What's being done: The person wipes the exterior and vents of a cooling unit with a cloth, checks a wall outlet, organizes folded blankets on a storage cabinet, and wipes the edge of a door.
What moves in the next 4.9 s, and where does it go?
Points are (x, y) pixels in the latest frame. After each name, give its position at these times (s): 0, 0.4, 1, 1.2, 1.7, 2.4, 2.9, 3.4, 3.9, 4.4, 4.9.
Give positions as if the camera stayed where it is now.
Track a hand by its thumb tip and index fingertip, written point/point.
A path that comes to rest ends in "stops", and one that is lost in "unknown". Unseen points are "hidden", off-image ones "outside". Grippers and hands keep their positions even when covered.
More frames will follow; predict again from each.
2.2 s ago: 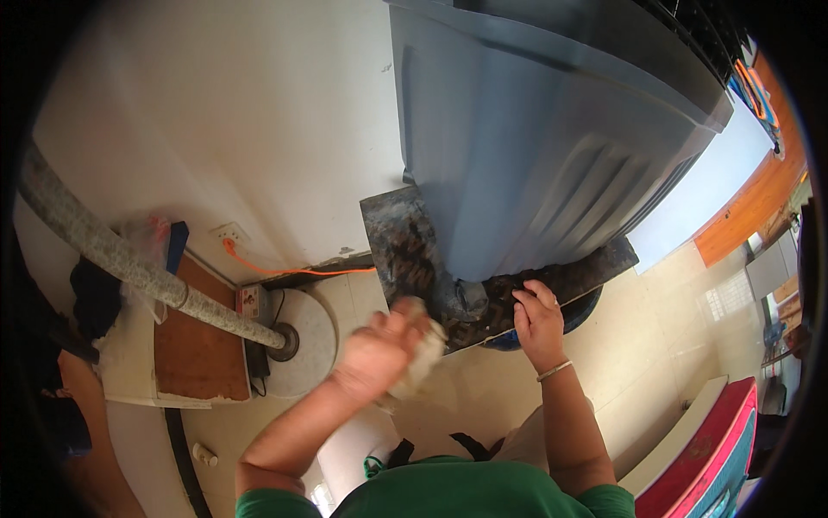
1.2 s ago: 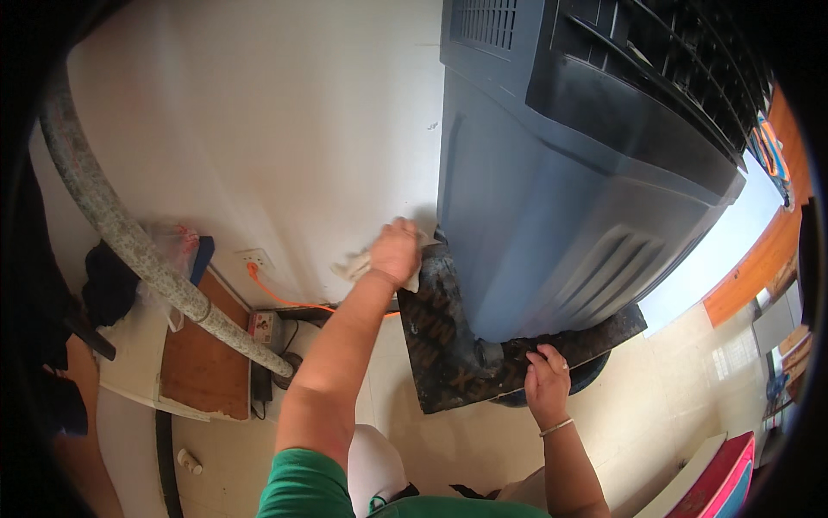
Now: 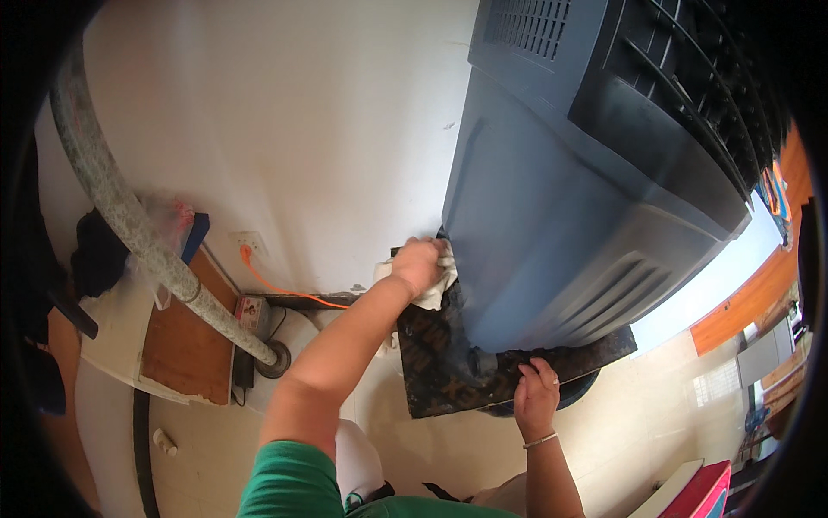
beige cleaning cloth: (430, 278) (437, 303) (427, 337) (432, 375) (435, 344) (426, 409) (424, 335) (532, 438) (552, 458) (564, 463) (710, 413)
left hand: (440, 266)/(439, 250) (435, 294)/(446, 277) (439, 340)/(459, 321) (438, 389)/(466, 369) (432, 347)/(445, 328) (422, 391)/(431, 357) (449, 301)/(445, 273) (531, 451)/(549, 417) (583, 435)/(587, 437) (604, 406)/(598, 413) (665, 372)/(638, 305)
right hand: (523, 381)/(523, 368) (524, 381)/(526, 368) (524, 380)/(525, 367) (524, 380)/(525, 366) (526, 379)/(525, 367) (524, 381)/(525, 368) (519, 381)/(522, 369) (508, 381)/(513, 367) (542, 420)/(551, 413) (534, 497)/(516, 488) (738, 457)/(730, 445)

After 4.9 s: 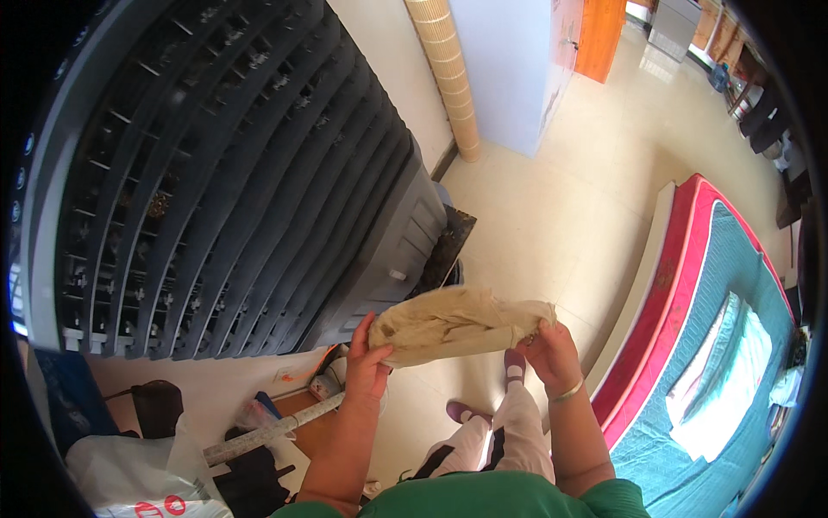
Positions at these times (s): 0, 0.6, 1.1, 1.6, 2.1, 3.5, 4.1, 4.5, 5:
beige cleaning cloth: (459, 326) (429, 372) (446, 344) (428, 307) (427, 327) (390, 370) (385, 381) (396, 370) (382, 396)
left hand: (390, 348)/(374, 314) (356, 405)/(355, 363) (382, 368)/(384, 334) (405, 348)/(404, 318) (401, 352)/(408, 336) (373, 374)/(385, 351) (361, 385)/(374, 361) (370, 381)/(382, 356) (366, 398)/(370, 373)
right hand: (540, 321)/(523, 315) (537, 318)/(518, 312) (523, 262)/(499, 253) (416, 244)/(416, 217) (416, 250)/(419, 229) (352, 290)/(337, 275) (344, 301)/(329, 273) (360, 281)/(341, 251) (332, 326)/(314, 292)

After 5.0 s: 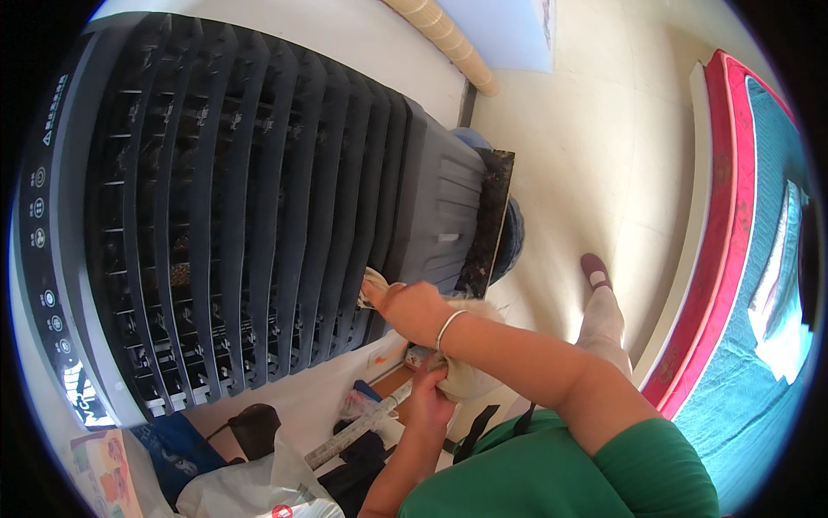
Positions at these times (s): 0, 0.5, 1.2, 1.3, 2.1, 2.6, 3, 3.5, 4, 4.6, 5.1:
beige cleaning cloth: (459, 365) (457, 338) (487, 240) (495, 230) (471, 396) (493, 445) (511, 412) (518, 376) (550, 315) (622, 272) (576, 296)
left hand: (444, 370)/(445, 344) (443, 360)/(447, 337) (472, 293)/(458, 271) (486, 297)/(472, 278) (449, 441)/(448, 432) (459, 485)/(462, 463) (534, 469)/(497, 443) (506, 447)/(493, 437) (491, 342)/(498, 338) (579, 279)/(572, 288) (530, 347)/(520, 359)
right hand: (394, 310)/(368, 283) (416, 283)/(394, 254) (483, 157)/(477, 149) (493, 154)/(485, 146) (446, 317)/(458, 298) (445, 346)/(440, 347) (474, 311)/(469, 312) (516, 278)/(508, 275) (564, 282)/(570, 274) (628, 245)/(624, 227) (590, 272)/(578, 250)

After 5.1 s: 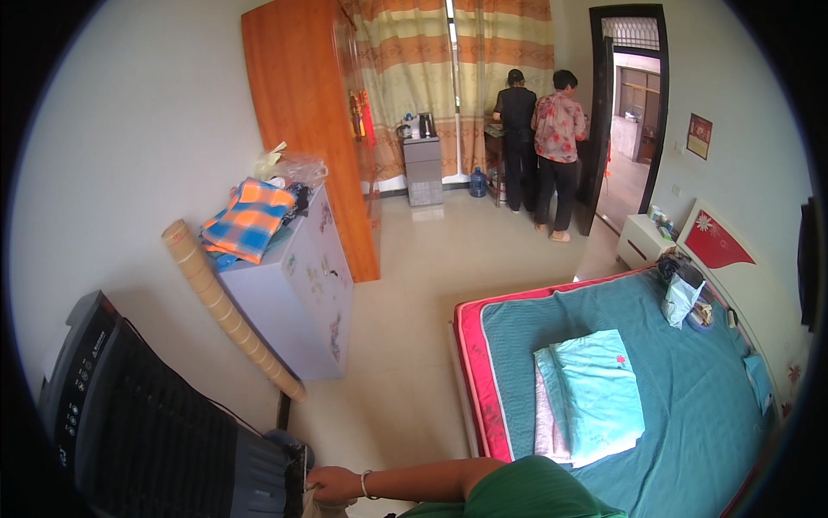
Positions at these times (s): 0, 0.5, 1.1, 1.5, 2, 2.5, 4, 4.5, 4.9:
beige cleaning cloth: (320, 508) (316, 500) (312, 490) (310, 483) (298, 494) (287, 505) outside outside outside
left hand: outside outside outside/(279, 517) outside/(296, 514) (266, 497)/(269, 487) (277, 504)/(279, 498) outside outside outside
right hand: (316, 494)/(311, 487) outside/(333, 508) outside/(316, 511) (308, 469)/(311, 477) (268, 484)/(271, 485) (343, 494)/(344, 489) unknown

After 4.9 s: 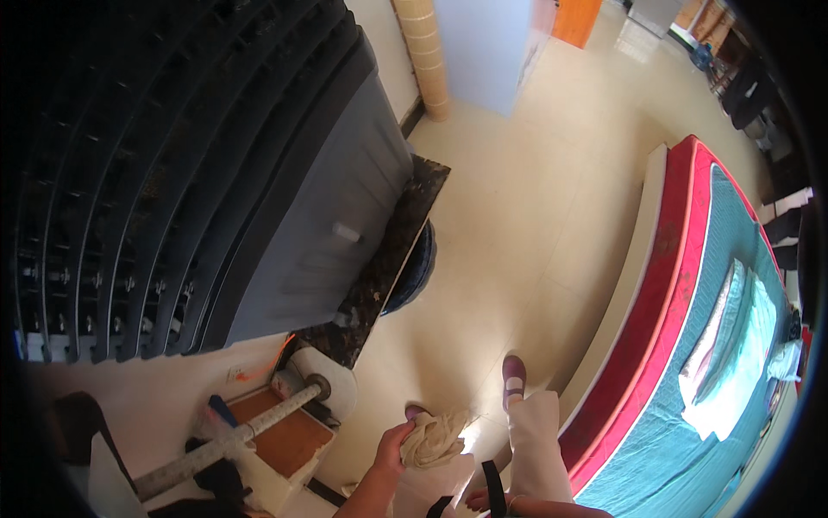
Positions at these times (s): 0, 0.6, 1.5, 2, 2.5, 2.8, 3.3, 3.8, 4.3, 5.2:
beige cleaning cloth: (435, 439) (435, 373) (361, 372) (277, 373) (254, 379) (260, 376) (259, 368) (266, 355) (263, 361) (267, 353)
left hand: (407, 422)/(423, 423) (419, 353)/(428, 352) (345, 353)/(351, 351) (246, 383)/(244, 385) (227, 388)/(230, 390) (234, 376)/(232, 379) (230, 381)/(225, 387) (230, 375)/(230, 376) (233, 383)/(232, 384) (236, 376)/(234, 377)

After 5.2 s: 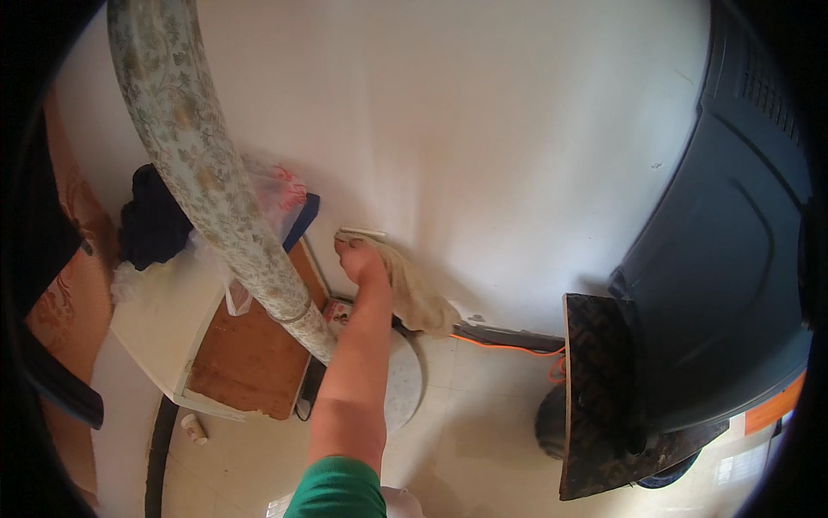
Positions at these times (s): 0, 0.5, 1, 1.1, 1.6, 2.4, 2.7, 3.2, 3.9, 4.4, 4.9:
beige cleaning cloth: (409, 291) (412, 290) (413, 276) (414, 280) (411, 295) (411, 309) (410, 295) (408, 302) (415, 313) (422, 315) (396, 293)
left hand: (356, 241)/(348, 237) (380, 245)/(369, 240) (381, 250)/(373, 242) (373, 247)/(365, 237) (396, 256)/(381, 235) (399, 287)/(386, 271) (388, 264)/(367, 248) (399, 276)/(380, 261) (389, 259)/(365, 246) (394, 265)/(375, 250) (350, 257)/(350, 260)

